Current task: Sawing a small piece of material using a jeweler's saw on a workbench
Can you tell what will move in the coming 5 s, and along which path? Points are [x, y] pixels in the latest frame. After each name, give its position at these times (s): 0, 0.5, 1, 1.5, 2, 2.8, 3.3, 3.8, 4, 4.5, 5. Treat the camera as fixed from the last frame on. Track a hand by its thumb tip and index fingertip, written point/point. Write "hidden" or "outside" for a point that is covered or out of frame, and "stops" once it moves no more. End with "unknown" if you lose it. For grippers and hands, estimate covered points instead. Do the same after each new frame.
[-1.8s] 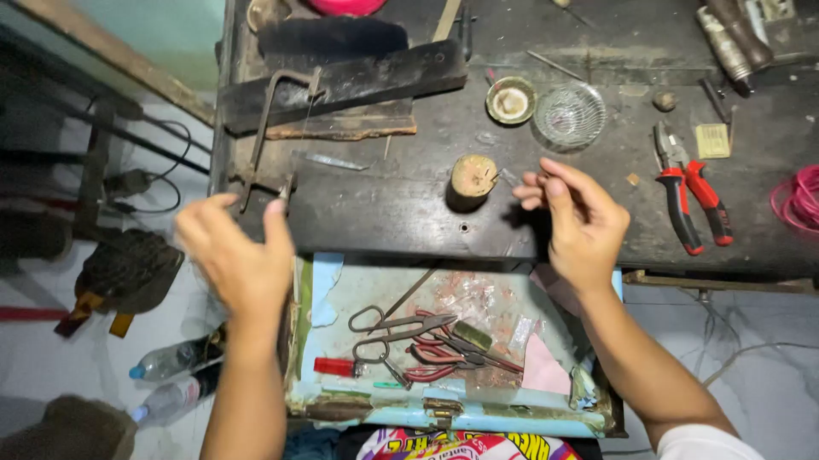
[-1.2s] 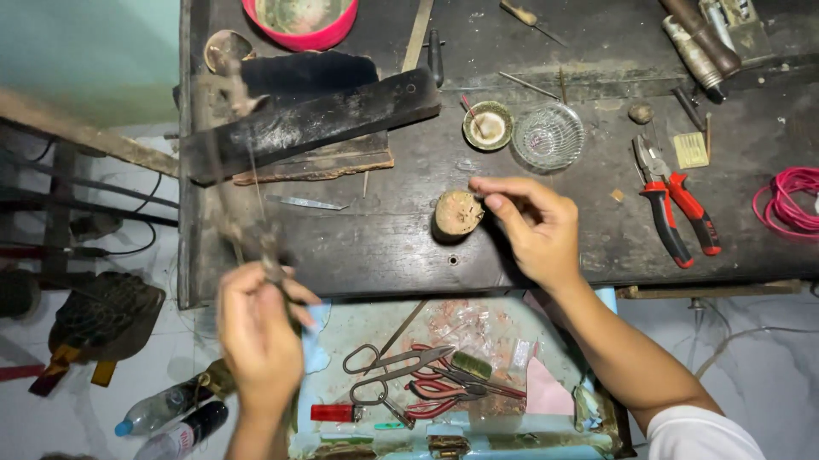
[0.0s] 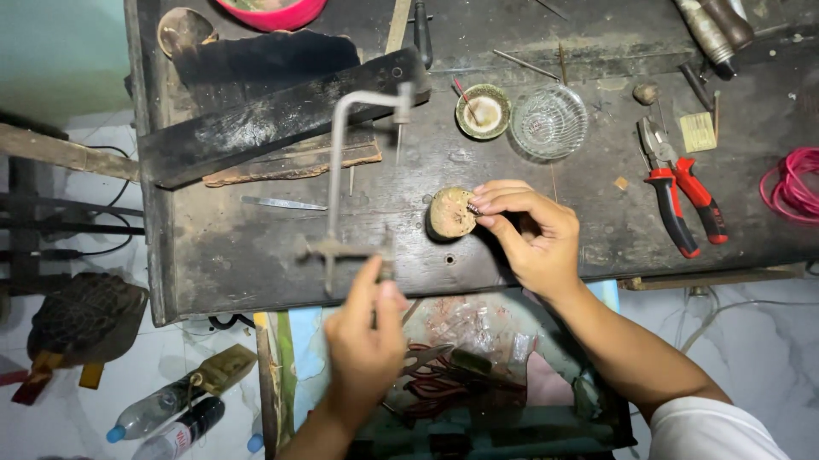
jeweler's saw with green handle: [363, 215] [346, 215] [347, 218] [347, 218] [346, 216] [489, 238] [492, 241] [497, 242] stops
left hand: [389, 292]/[384, 260] [391, 261]/[352, 242] [476, 228]/[444, 183] [435, 260]/[379, 215] [355, 301]/[357, 270] [452, 302]/[448, 297] [451, 299]/[448, 309] [453, 306]/[453, 287] [454, 308]/[456, 287] [453, 305]/[454, 274] [450, 303]/[454, 270]

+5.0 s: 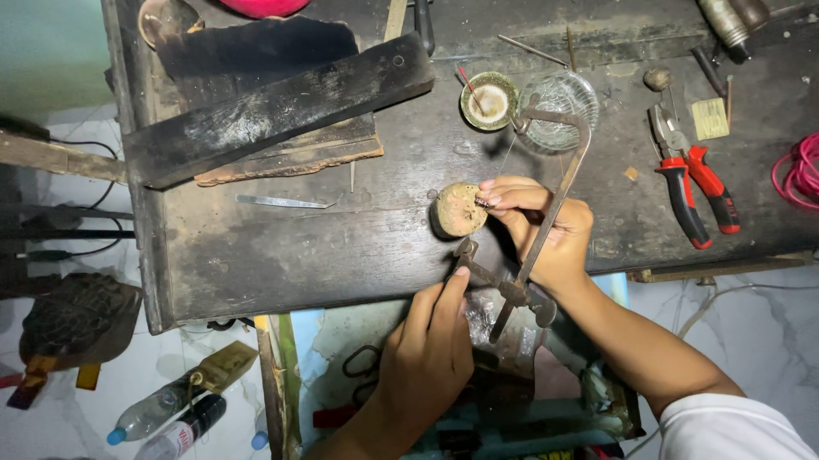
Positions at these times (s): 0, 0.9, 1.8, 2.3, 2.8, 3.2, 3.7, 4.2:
jeweler's saw with green handle: [514, 238] [514, 236] [505, 262] [510, 254] [492, 273] [454, 243] [429, 249] [433, 238]
left hand: [461, 305]/[463, 270] [463, 304]/[464, 276] [451, 327]/[452, 296] [454, 317]/[455, 287] [445, 338]/[447, 306] [442, 325]/[443, 298] [428, 330]/[431, 296] [430, 320]/[436, 290]

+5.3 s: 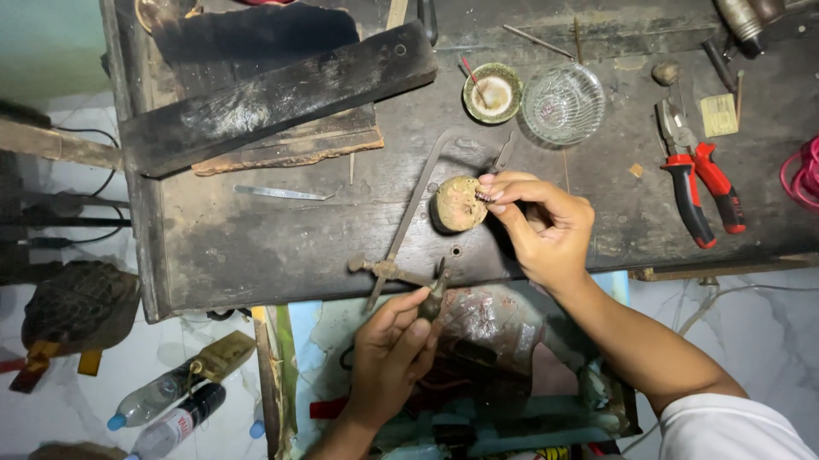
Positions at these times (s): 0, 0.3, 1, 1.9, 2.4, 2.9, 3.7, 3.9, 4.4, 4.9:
jeweler's saw with green handle: [427, 240] [426, 241] [409, 250] [501, 252] [495, 251] [496, 249] [503, 252] [506, 246] stops
left hand: [424, 323]/[430, 293] [423, 321]/[429, 291] [409, 334]/[412, 305] [449, 316]/[450, 287] [447, 315]/[445, 286] [447, 313]/[446, 285] [447, 317]/[449, 285] [453, 312]/[453, 281] [460, 314]/[460, 309] [458, 316]/[457, 283]

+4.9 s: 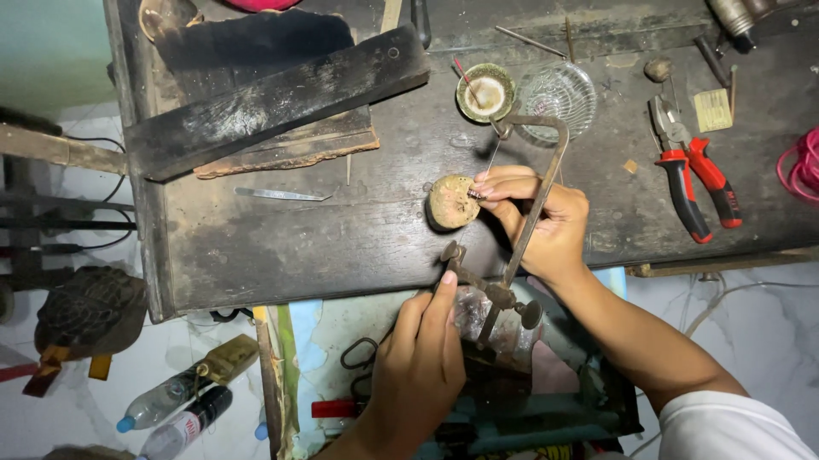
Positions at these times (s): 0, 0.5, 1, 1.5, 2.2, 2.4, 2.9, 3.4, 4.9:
jeweler's saw with green handle: [499, 239] [501, 233] [496, 258] [490, 275] [492, 272] [501, 248] [493, 265] [491, 260] [421, 245]
left hand: [452, 314]/[450, 281] [447, 319]/[453, 305] [437, 331]/[443, 299] [430, 343]/[439, 312] [434, 343]/[441, 311] [444, 315]/[449, 286] [437, 336]/[442, 304] [437, 328]/[440, 296] [422, 330]/[427, 299]

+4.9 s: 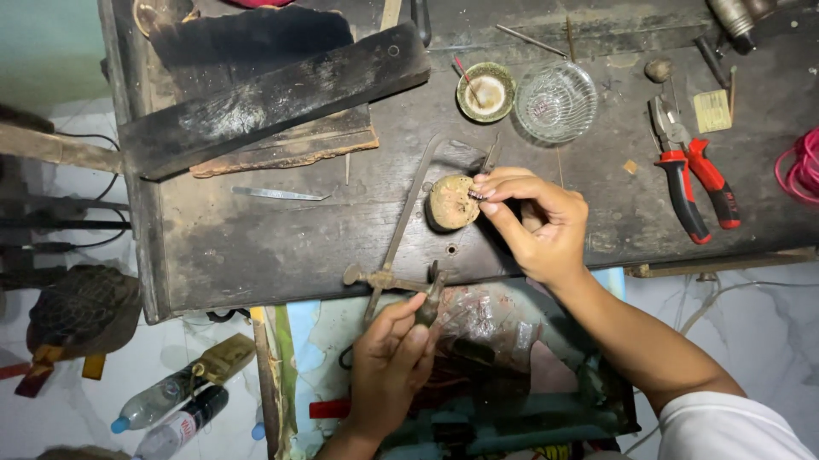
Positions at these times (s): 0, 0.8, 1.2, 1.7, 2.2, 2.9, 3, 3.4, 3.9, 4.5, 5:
jeweler's saw with green handle: [421, 244] [423, 233] [420, 238] [420, 238] [408, 251] [487, 254] stops
left hand: [422, 329]/[426, 298] [421, 322]/[429, 289] [416, 326]/[424, 295] [418, 326]/[425, 294] [407, 339]/[410, 311] [438, 320]/[441, 287] stops
right hand: [483, 200]/[489, 202] [485, 200]/[490, 203] [485, 201]/[490, 203] [484, 200]/[489, 202] [483, 199]/[489, 203] [491, 201]/[514, 195] [490, 199]/[510, 192] [489, 197]/[485, 194] stops

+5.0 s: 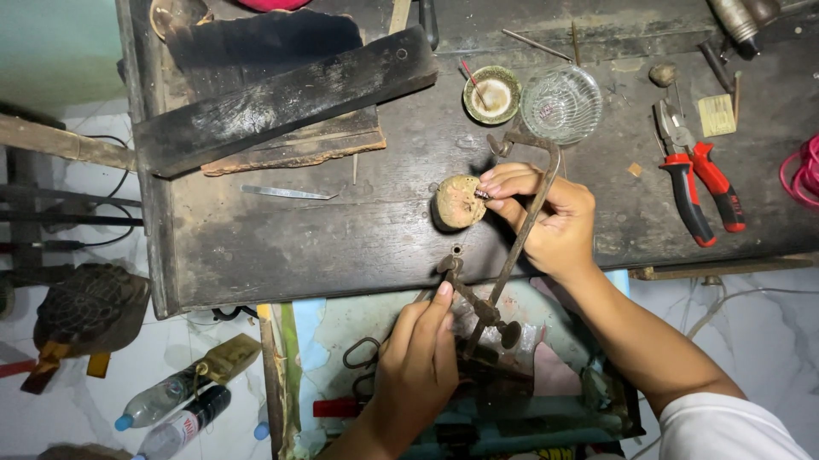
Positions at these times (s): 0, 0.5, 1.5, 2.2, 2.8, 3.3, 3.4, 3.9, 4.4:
jeweler's saw with green handle: [493, 253] [501, 247] [504, 239] [502, 243] [499, 251] [492, 274] [497, 266] stops
left hand: [444, 320]/[447, 287] [450, 323]/[452, 283] [459, 312]/[458, 305] [458, 318]/[456, 309] [457, 321]/[457, 316] [440, 341]/[444, 309] [443, 334]/[444, 317] [438, 333]/[449, 303] [444, 335]/[451, 305]

